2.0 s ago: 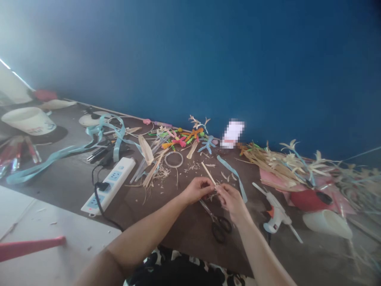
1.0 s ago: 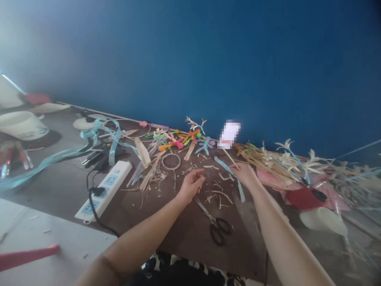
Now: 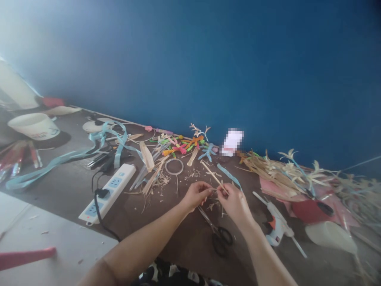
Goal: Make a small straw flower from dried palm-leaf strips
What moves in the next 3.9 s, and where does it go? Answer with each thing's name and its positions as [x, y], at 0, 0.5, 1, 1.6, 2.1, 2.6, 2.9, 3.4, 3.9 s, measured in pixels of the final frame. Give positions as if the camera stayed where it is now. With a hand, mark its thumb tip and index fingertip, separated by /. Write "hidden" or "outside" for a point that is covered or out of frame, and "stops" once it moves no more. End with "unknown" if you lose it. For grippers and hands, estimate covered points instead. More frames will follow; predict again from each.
thin wooden stick: [215, 178] [224, 179] [224, 183] [208, 184] [205, 186] [221, 178] [219, 184] [214, 185] [207, 186]
right hand: [222, 191]/[219, 193] [219, 190]/[220, 193] [228, 192]/[223, 193] [214, 196]/[210, 186] [216, 198]/[209, 188] [222, 187]/[218, 186] [215, 191]/[213, 196] [212, 192]/[208, 192] [214, 191]/[216, 200]

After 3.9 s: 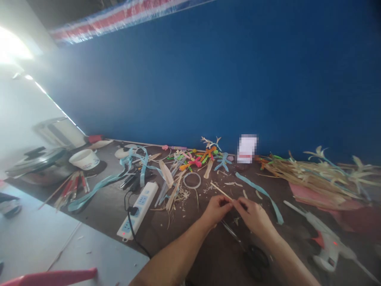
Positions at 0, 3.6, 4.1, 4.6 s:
thin wooden stick: [227, 196] hidden hidden [238, 195]

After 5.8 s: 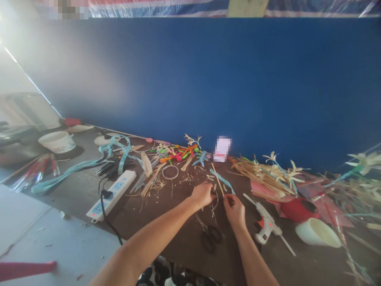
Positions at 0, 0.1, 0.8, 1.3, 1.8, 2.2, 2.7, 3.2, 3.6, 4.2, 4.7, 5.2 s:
small dried palm-leaf strips: [214, 190] [216, 193] [210, 192] [211, 193] [211, 195] [211, 194] [210, 195] [210, 190] [209, 188] [209, 193] stops
left hand: [217, 197]/[215, 189] [220, 200]/[216, 195] [208, 193]/[210, 190] [210, 198]/[211, 198] [205, 195]/[207, 195] [205, 191]/[208, 183] [209, 196]/[211, 196] [208, 193]/[211, 191] [207, 189]/[209, 189] [209, 193]/[210, 195] [207, 189]/[209, 192] [209, 192]/[211, 191]
right hand: [226, 198]/[224, 197] [227, 197]/[226, 196] [228, 197]/[228, 196] [212, 193]/[211, 193] [218, 195]/[217, 196] [219, 194]/[219, 196] [214, 197]/[212, 197] unknown

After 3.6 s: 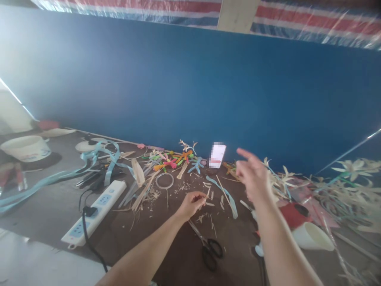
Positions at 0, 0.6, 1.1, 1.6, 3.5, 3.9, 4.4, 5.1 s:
black-handled scissors: [206, 244] [206, 244] [206, 244] [206, 244] [206, 244] [204, 246] [223, 239] [218, 224]
small dried palm-leaf strips: [208, 199] [208, 203] [206, 204] [208, 203] [200, 192] [198, 188] [199, 190] [204, 195]
left hand: [206, 199]/[208, 199] [208, 204]/[209, 206] [206, 199]/[208, 203] [209, 203]/[210, 201] [201, 193]/[201, 196] [198, 191]/[198, 192] [198, 192]/[198, 193] [203, 198]/[205, 196]
right hand: [236, 167]/[237, 155] [211, 202]/[210, 202] [212, 204]/[207, 203] [212, 204]/[211, 201] [217, 216]/[217, 218] [218, 261]/[215, 255] [227, 249]/[227, 248] [225, 228]/[219, 234]

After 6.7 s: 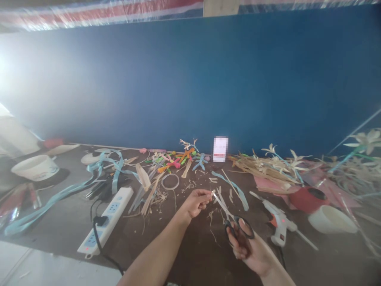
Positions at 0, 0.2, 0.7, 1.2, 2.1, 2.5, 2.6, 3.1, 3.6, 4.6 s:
black-handled scissors: [230, 217] [234, 216] [239, 218] [227, 205] [224, 202] [223, 202] [223, 202] [228, 215] [228, 223] [234, 221]
small dried palm-leaf strips: [213, 194] [215, 196] [216, 200] [218, 203] [216, 197] [215, 199] [215, 199] [210, 197] [210, 199] [215, 201]
left hand: [211, 196]/[212, 196] [213, 199]/[213, 198] [214, 204]/[214, 202] [220, 208]/[219, 208] [216, 199]/[216, 198] [214, 198]/[213, 198] [213, 198]/[212, 197] [211, 198]/[209, 199] [211, 202]/[209, 200] [214, 203]/[213, 203]
right hand: [238, 220]/[231, 230] [241, 217]/[233, 228] [245, 219]/[238, 227] [222, 205]/[226, 201] [219, 202]/[223, 201] [220, 202]/[224, 203] [219, 202]/[223, 202] [224, 219]/[229, 223] [227, 229]/[233, 232] [230, 223]/[234, 225]

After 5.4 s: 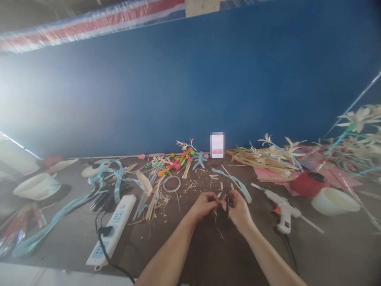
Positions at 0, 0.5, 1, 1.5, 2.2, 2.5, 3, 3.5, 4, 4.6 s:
black-handled scissors: [227, 201] [230, 198] [230, 199] [230, 219] [231, 220] [237, 215] [230, 205] stops
left hand: [219, 204]/[220, 204] [222, 200]/[221, 197] [216, 197]/[216, 198] [212, 194]/[212, 196] [213, 195]/[212, 197] [215, 196]/[215, 198] [222, 203]/[221, 205] [219, 199]/[217, 199] [217, 197]/[217, 198] [221, 199]/[220, 197]
right hand: [222, 201]/[227, 198] [225, 195]/[231, 195] [224, 199]/[228, 198] [228, 222]/[236, 226] [228, 224]/[238, 227] [229, 216]/[238, 220] [223, 205]/[228, 203] [224, 203]/[229, 203] stops

